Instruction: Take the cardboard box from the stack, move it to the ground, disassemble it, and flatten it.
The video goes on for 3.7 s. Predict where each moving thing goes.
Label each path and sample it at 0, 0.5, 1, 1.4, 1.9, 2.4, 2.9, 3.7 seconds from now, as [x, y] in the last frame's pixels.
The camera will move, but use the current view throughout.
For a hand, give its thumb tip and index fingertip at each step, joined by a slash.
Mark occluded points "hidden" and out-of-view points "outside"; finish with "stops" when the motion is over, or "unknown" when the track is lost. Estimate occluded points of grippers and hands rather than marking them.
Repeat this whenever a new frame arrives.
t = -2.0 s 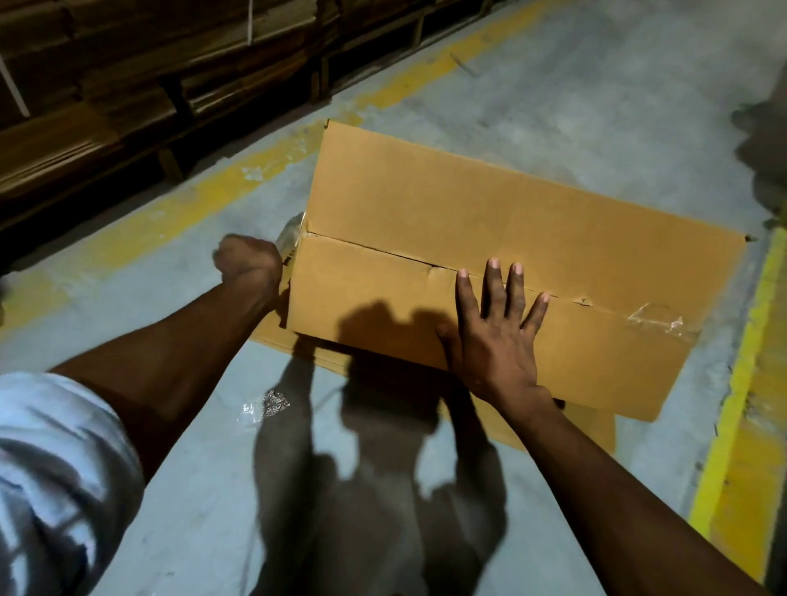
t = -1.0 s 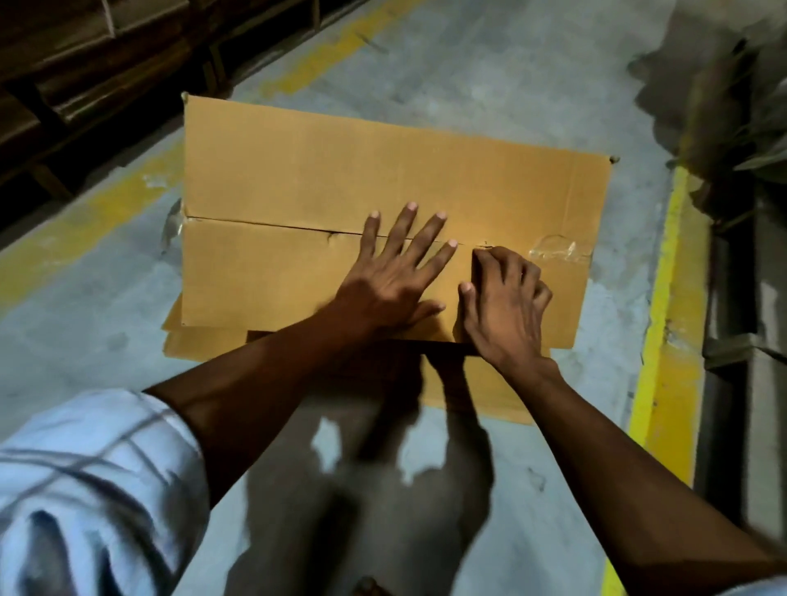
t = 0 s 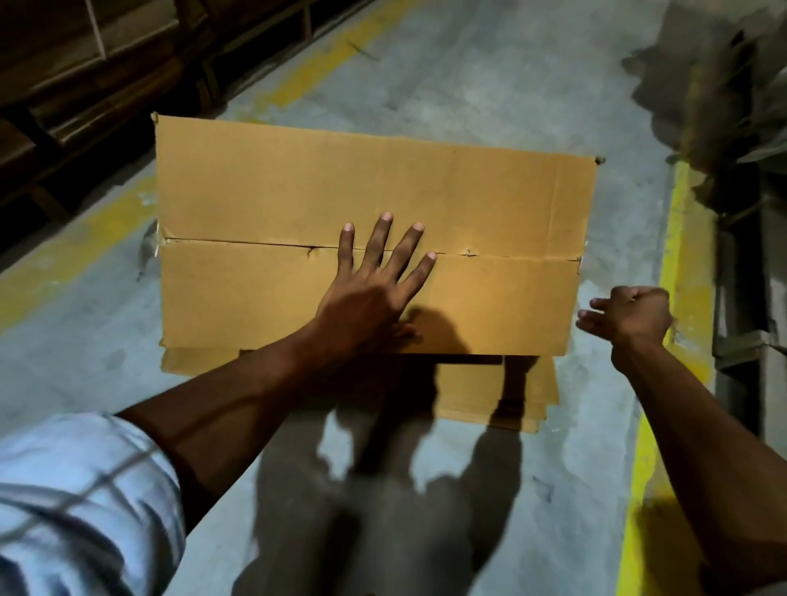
brown Crompton cardboard box: [373, 240] [371, 250] [351, 240] [360, 250] [342, 246] [344, 234] [341, 231] [331, 216]
left hand: [409, 331]/[421, 247] [402, 333]/[412, 246] [385, 332]/[394, 244] [390, 341]/[396, 246] [384, 330]/[379, 245] [402, 309]/[384, 228] [418, 272]/[388, 286] [246, 235]/[185, 153]
right hand: [622, 298]/[616, 296] [555, 314]/[554, 308] [551, 321]/[550, 314] [430, 252]/[436, 224] [409, 214]/[426, 175] [386, 205]/[417, 154] [422, 223]/[421, 143] [513, 87]/[547, 72]

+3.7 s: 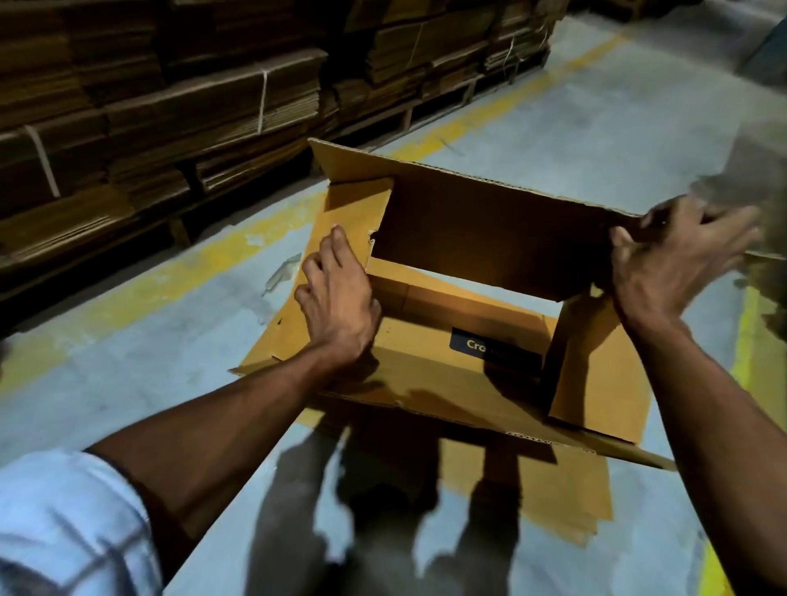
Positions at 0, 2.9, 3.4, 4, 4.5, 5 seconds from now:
brown Crompton cardboard box: [473, 313] [438, 378] hidden hidden hidden hidden
left hand: [365, 301]/[339, 231] [322, 367]/[320, 335] outside unknown
right hand: [622, 227]/[655, 222] [529, 457]/[524, 478] outside unknown

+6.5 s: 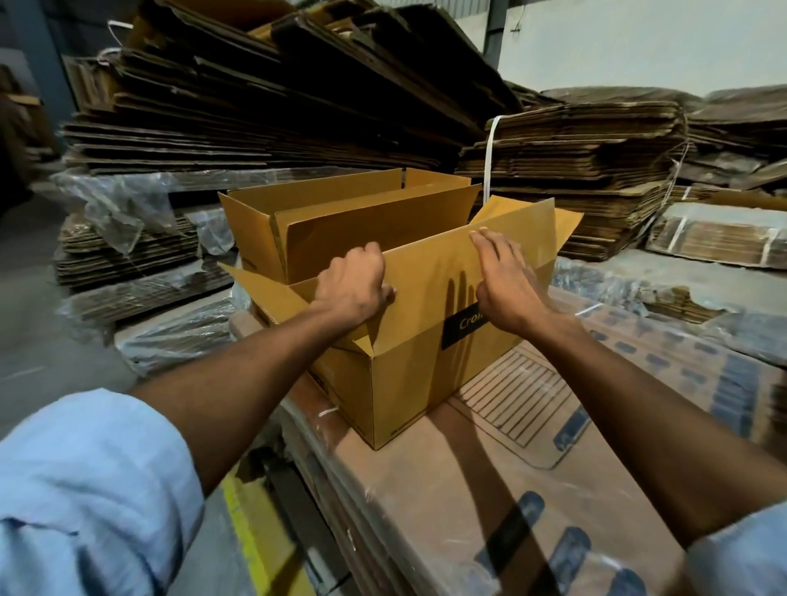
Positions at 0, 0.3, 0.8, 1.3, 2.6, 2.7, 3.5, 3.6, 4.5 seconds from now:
brown Crompton cardboard box: [418, 320] [419, 328] [370, 397] outside hidden hidden hidden hidden outside
left hand: [398, 284]/[375, 253] [390, 299]/[371, 270] [273, 368]/[229, 353] unknown
right hand: [472, 290]/[476, 231] [490, 287]/[469, 211] [443, 324]/[438, 276] outside/[48, 506] unknown

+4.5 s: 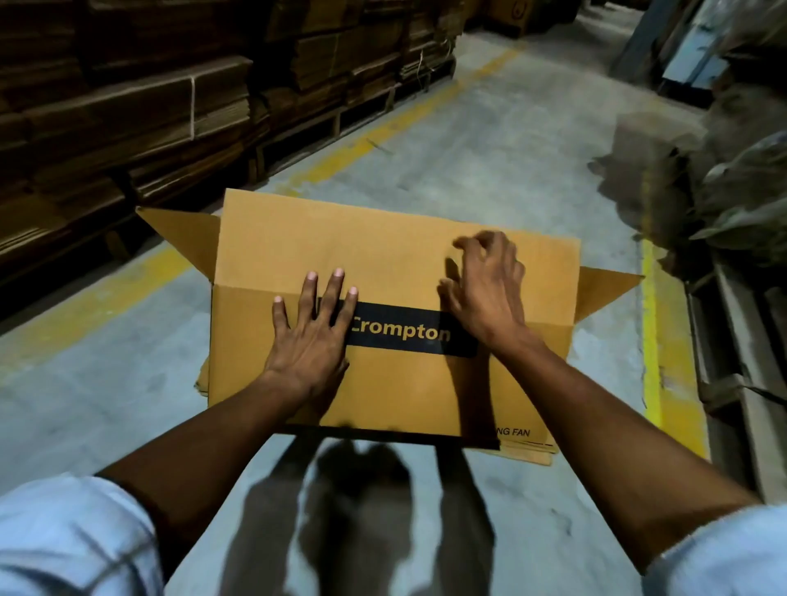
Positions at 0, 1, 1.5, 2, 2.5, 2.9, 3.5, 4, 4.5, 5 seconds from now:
brown Crompton cardboard box: [391, 320] [394, 290] [412, 331] [401, 332] [393, 309] [391, 315] [390, 323] [389, 325] [388, 334] [393, 328]
left hand: [345, 354]/[347, 281] [279, 316]/[252, 308] [297, 255]/[250, 219] [327, 320]/[296, 271] [319, 348]/[305, 309] [297, 337]/[275, 290] [260, 309]/[250, 305] [193, 312]/[207, 304] [222, 312]/[231, 313] [269, 322]/[221, 294]
right hand: [450, 287]/[465, 251] [508, 339]/[531, 335] [542, 294]/[578, 265] [487, 319]/[508, 305] [391, 377]/[397, 325] [393, 387]/[399, 331] [383, 386]/[390, 333] [366, 394]/[370, 320] [369, 408]/[370, 332] [364, 400]/[369, 326]

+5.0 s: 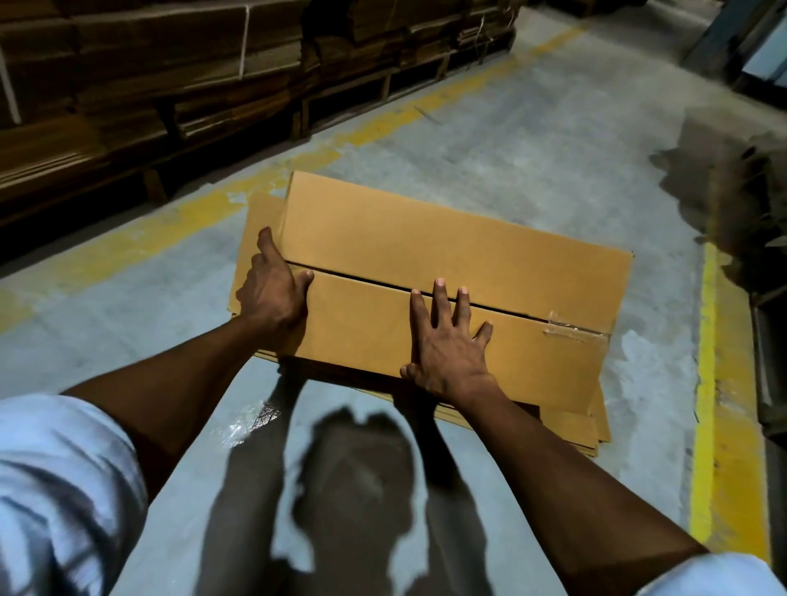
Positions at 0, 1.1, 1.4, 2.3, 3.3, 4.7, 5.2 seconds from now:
brown Crompton cardboard box: [445, 295] [436, 295] [436, 293] [438, 297] [450, 285] [479, 263] [493, 316]
left hand: [310, 271]/[261, 235] [431, 347]/[436, 292] [441, 348]/[445, 297] [439, 333]/[438, 291] [477, 316]/[431, 323] [308, 260]/[302, 223] [304, 307]/[313, 288]
right hand: [403, 370]/[419, 289] [494, 353]/[500, 310] [562, 341]/[569, 330] [597, 351]/[589, 350] [511, 307]/[521, 250] [667, 294]/[648, 313] unknown

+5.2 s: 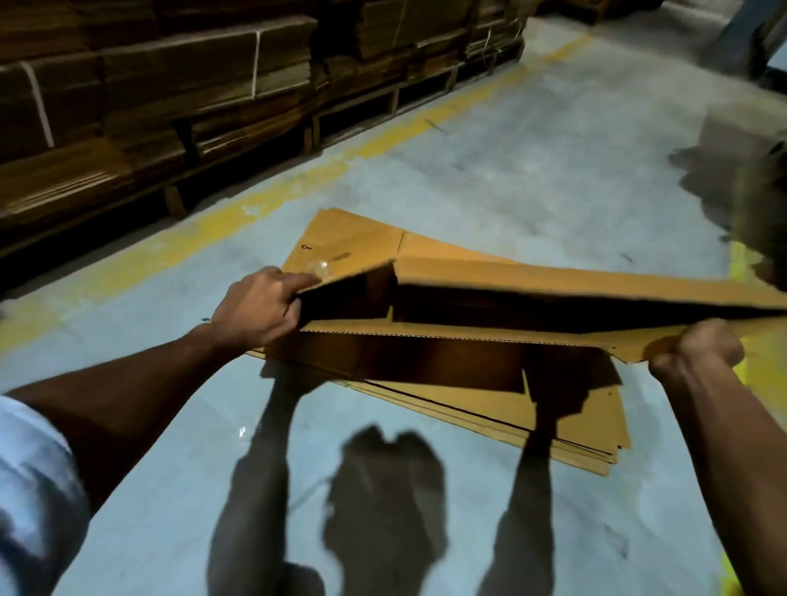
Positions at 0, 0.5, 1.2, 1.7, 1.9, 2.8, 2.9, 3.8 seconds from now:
brown Crompton cardboard box: [492, 313] [476, 322] [462, 315] [479, 288] [479, 288] [479, 288] [479, 288] hidden
left hand: [302, 306]/[314, 288] [302, 338]/[333, 310] [317, 342]/[319, 318] [409, 250]/[391, 202] [499, 80]/[470, 17] unknown

